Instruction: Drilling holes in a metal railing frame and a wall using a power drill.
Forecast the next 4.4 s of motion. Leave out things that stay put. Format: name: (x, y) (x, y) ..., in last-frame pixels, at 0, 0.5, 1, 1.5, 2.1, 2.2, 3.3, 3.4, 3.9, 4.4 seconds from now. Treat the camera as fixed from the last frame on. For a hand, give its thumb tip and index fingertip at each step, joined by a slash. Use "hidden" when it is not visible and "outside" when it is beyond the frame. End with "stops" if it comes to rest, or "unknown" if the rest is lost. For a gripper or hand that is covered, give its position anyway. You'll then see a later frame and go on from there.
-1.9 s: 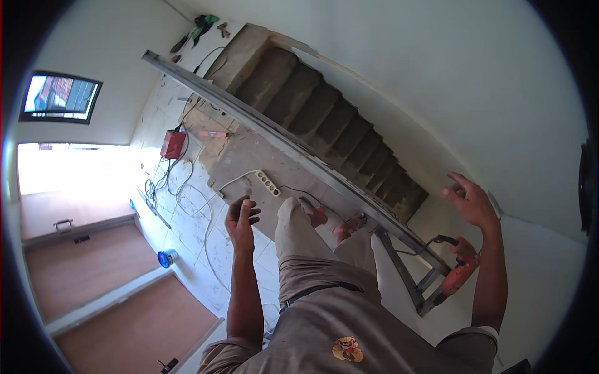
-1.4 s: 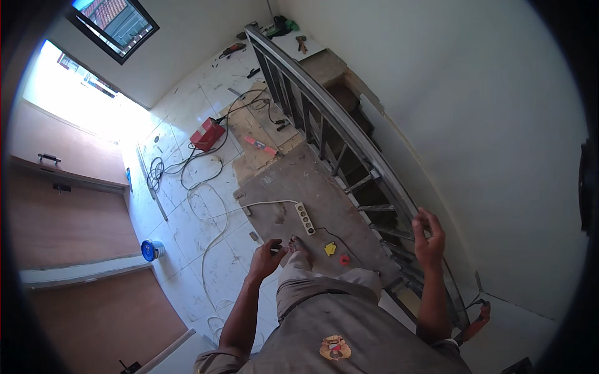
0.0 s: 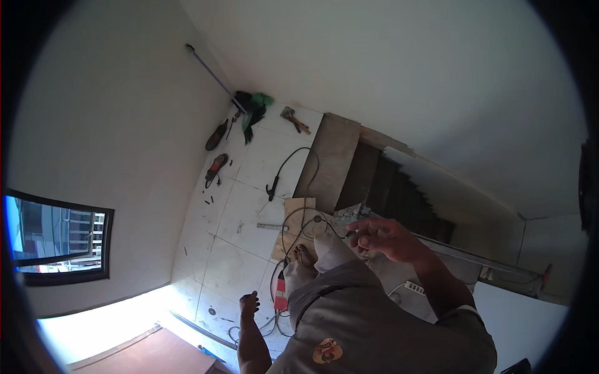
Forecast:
left hand: (255, 291)/(257, 296) (219, 182)/(219, 186) (270, 122)/(266, 127) (435, 81)/(435, 86) (441, 144)/(440, 145) (443, 146)/(441, 147) (478, 182)/(474, 181) (479, 183)/(476, 183) (483, 194)/(480, 191) (514, 207)/(511, 206)
right hand: (363, 236)/(353, 223) (320, 159)/(325, 155) (361, 139)/(370, 149) (447, 114)/(461, 124) (403, 177)/(405, 187) (405, 179)/(407, 189) (525, 269)/(518, 287) (525, 273)/(517, 292) (519, 281)/(515, 295) (513, 283)/(509, 296)

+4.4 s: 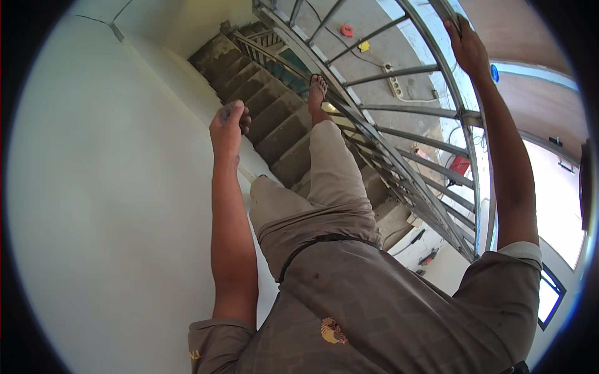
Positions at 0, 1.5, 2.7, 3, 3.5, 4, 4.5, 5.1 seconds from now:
left hand: (239, 103)/(239, 107) (271, 12)/(266, 19) unknown
right hand: (447, 22)/(456, 15) (464, 63)/(469, 56) (447, 61)/(473, 62) (442, 77)/(471, 71) unknown

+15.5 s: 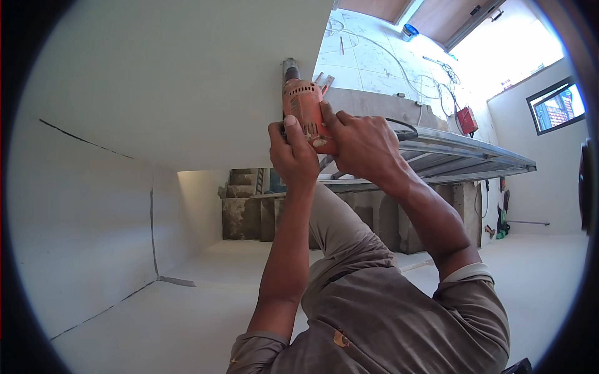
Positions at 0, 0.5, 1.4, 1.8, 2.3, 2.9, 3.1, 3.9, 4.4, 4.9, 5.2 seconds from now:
left hand: (288, 117)/(293, 127) (288, 117)/(294, 128) (285, 116)/(293, 126) (287, 114)/(294, 127) (286, 113)/(296, 129) (285, 111)/(296, 125) (285, 110)/(296, 125) (286, 108)/(296, 123) stops
right hand: (343, 148)/(332, 105) (344, 146)/(332, 104) (344, 143)/(331, 103) (343, 142)/(331, 103) (344, 141)/(331, 102) (347, 136)/(333, 100) (347, 136)/(334, 102) (346, 139)/(326, 95) (346, 136)/(329, 97) (350, 134)/(331, 97) (349, 130)/(336, 101)

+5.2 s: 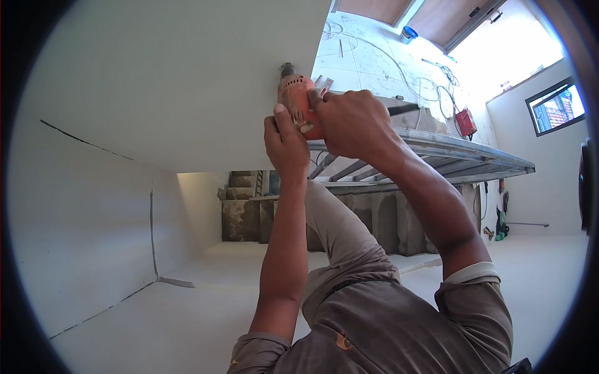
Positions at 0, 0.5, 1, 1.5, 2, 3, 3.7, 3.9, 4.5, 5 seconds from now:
orange corded power drill: (297, 99) (296, 98) (297, 95) (296, 93) (297, 91) (296, 89) (296, 87) (296, 87) (294, 90) (293, 91)
left hand: (276, 106)/(293, 119) (275, 106)/(285, 117) (275, 104)/(282, 112) (274, 102)/(281, 111) (274, 101)/(281, 110) (273, 98)/(282, 105) (274, 96)/(282, 105) (272, 96)/(283, 104) (269, 99)/(280, 106) (280, 95)/(270, 108)
right hand: (339, 129)/(326, 102) (339, 130)/(327, 105) (339, 124)/(333, 108) (336, 124)/(333, 106) (336, 121)/(332, 105) (334, 119)/(334, 106) (333, 117)/(335, 106) (332, 116)/(335, 107) (330, 122)/(329, 115) (324, 134)/(313, 95)

